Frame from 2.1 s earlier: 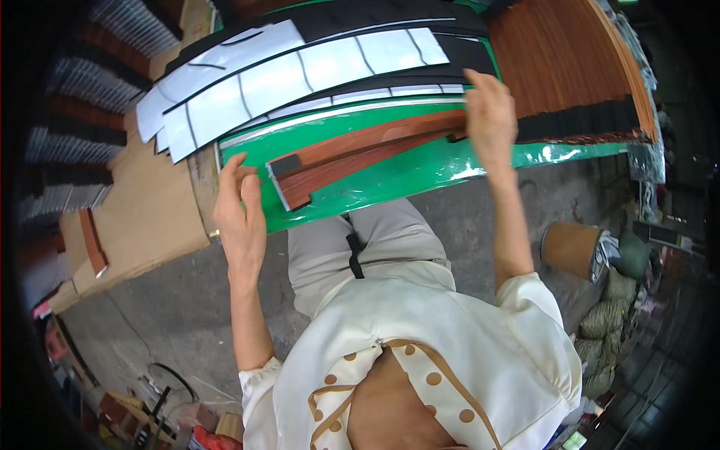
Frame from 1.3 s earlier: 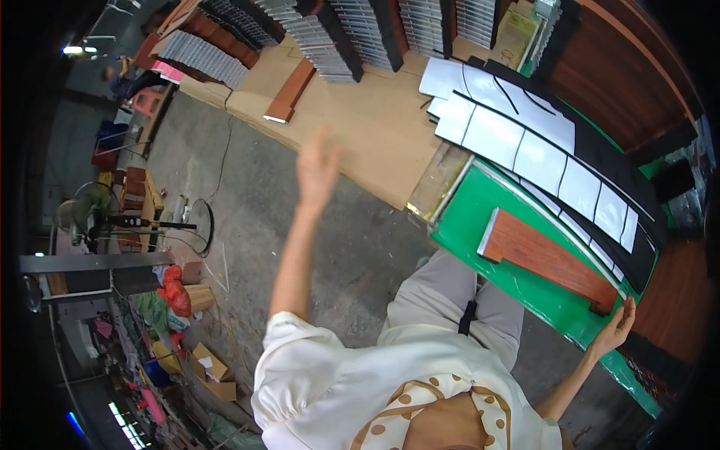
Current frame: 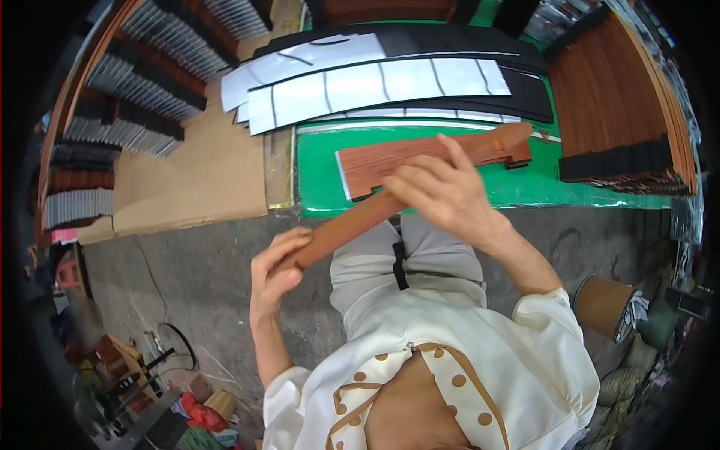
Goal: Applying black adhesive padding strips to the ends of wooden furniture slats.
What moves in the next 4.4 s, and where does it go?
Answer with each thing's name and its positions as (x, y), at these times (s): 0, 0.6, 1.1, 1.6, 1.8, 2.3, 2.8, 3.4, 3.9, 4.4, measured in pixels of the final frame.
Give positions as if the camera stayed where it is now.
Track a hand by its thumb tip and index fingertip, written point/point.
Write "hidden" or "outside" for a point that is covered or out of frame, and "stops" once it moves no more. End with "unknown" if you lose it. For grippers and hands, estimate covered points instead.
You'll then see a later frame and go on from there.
reddish-brown wooden slat: (399, 193) (453, 147) (449, 152) (449, 152) (449, 152) (449, 152) (449, 152) (451, 146) (453, 146) (459, 145)
black adhesive pad: hidden hidden (390, 36) (364, 34) (366, 24) (379, 72) (375, 197) (365, 157) (361, 159) (373, 154)
left hand: (294, 277)/(304, 238) (362, 179)/(363, 150) (361, 79)/(356, 59) (370, 74)/(356, 52) (371, 73)/(359, 54) (375, 88)/(365, 82) (370, 218)/(349, 181) (364, 171)/(355, 154) (365, 172)/(355, 157) (361, 172)/(362, 155)
right hand: (407, 197)/(393, 183) (460, 167)/(458, 135) (417, 53)/(413, 52) (376, 43)/(374, 40) (378, 28)/(378, 28) (401, 89)/(395, 79) (391, 203)/(384, 183) (384, 164)/(375, 146) (379, 164)/(372, 150) (396, 162)/(388, 143)

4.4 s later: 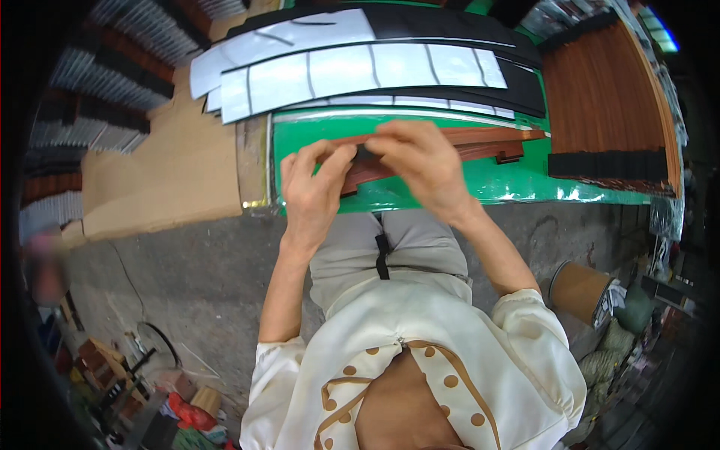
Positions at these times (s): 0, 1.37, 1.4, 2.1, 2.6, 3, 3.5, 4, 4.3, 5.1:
reddish-brown wooden slat: (448, 137) (451, 153) stops
black adhesive pad: (360, 151) hidden hidden hidden hidden hidden hidden hidden hidden (446, 150)
black adhesive pad: hidden (526, 109) (526, 109) (526, 109) (526, 109) (526, 109) (526, 109) (523, 104) (517, 97) (533, 143)
left hand: (343, 168)/(346, 150) (509, 110)/(513, 102) (513, 110)/(517, 103) (524, 111)/(527, 93) (538, 103)/(523, 89) (531, 105)/(523, 100) (521, 103)/(520, 98) (533, 104)/(516, 95) (522, 88)/(510, 89) (532, 135)/(547, 128)
right hand: (384, 158)/(376, 137) (540, 113)/(540, 108) (540, 113)/(540, 108) (539, 109)/(538, 105) (538, 108)/(539, 107) (533, 106)/(536, 107) (531, 108)/(530, 109) (530, 108)/(527, 105) (528, 108)/(527, 106) (542, 153)/(529, 137)

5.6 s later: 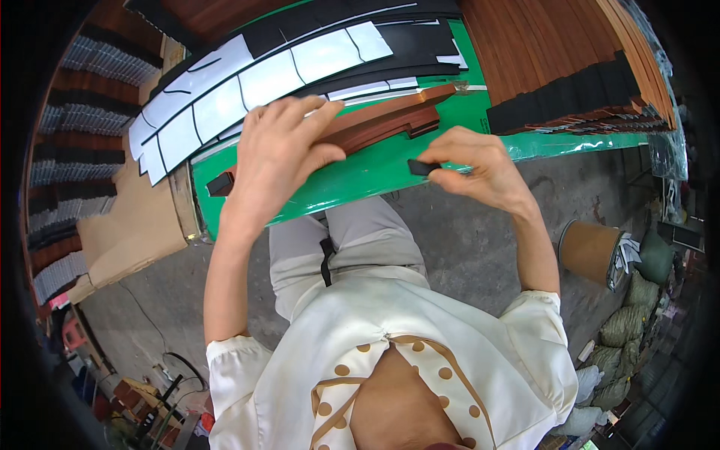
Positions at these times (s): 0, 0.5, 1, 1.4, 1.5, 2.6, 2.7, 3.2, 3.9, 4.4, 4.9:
small stack of wooden slats: (354, 139) (354, 139) (354, 139) (354, 139) (354, 139) (354, 139) (354, 139) (354, 139) (354, 139) (354, 139) (331, 156)
reddish-brown wooden slat: (343, 127) (318, 136) (305, 143) (304, 145) (304, 145) (306, 144) (307, 143) (308, 141) (307, 142) (314, 139) (327, 141)
black adhesive pad: (219, 184) (192, 188) (192, 185) (192, 181) (193, 181) (195, 179) (196, 178) (196, 179) (189, 194) hidden hidden
black adhesive pad: (423, 168) (433, 113) (409, 105) (404, 106) (404, 106) (409, 105) (408, 106) (410, 106) (410, 105) hidden hidden
left hand: (337, 152)/(338, 112) (284, 160)/(282, 138) (390, 121)/(385, 106) (391, 120)/(385, 108) (392, 120)/(385, 107) (394, 118)/(388, 107) (394, 118)/(387, 107) (395, 118)/(392, 103) (386, 134)/(396, 111) (215, 207)/(214, 195) (234, 198)/(237, 197)
right hand: (433, 179)/(424, 161) (442, 124)/(436, 103) (424, 113)/(415, 97) (419, 114)/(409, 99) (419, 114)/(410, 99) (429, 112)/(422, 94) (429, 112)/(422, 95) (429, 112)/(423, 98) (430, 94)/(426, 81) (450, 104)/(449, 87) (437, 105)/(429, 111)

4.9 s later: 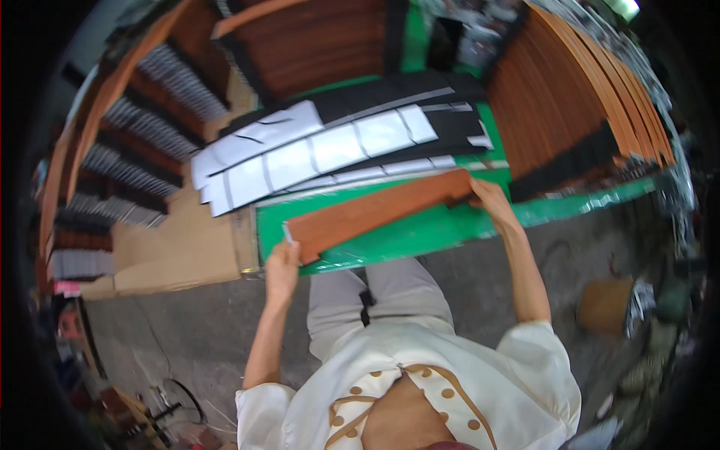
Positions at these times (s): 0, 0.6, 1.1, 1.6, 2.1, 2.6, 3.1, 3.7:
small stack of wooden slats: (382, 219) (366, 220) (370, 223) (361, 219) outside outside stops
reddish-brown wooden slat: (380, 207) (363, 209) (365, 210) (356, 206) outside outside stops
left hand: (294, 243)/(294, 244) (287, 262)/(266, 227) (287, 263)/(265, 225) (279, 259)/(263, 226) (189, 17)/(198, 30) (213, 13)/(217, 30) (207, 13)/(227, 23) (197, 49)/(203, 49)
right hand: (470, 181)/(463, 185) (457, 213)/(456, 176) (454, 216)/(457, 178) (455, 208)/(460, 170) outside outside outside (453, 17)/(456, 18)

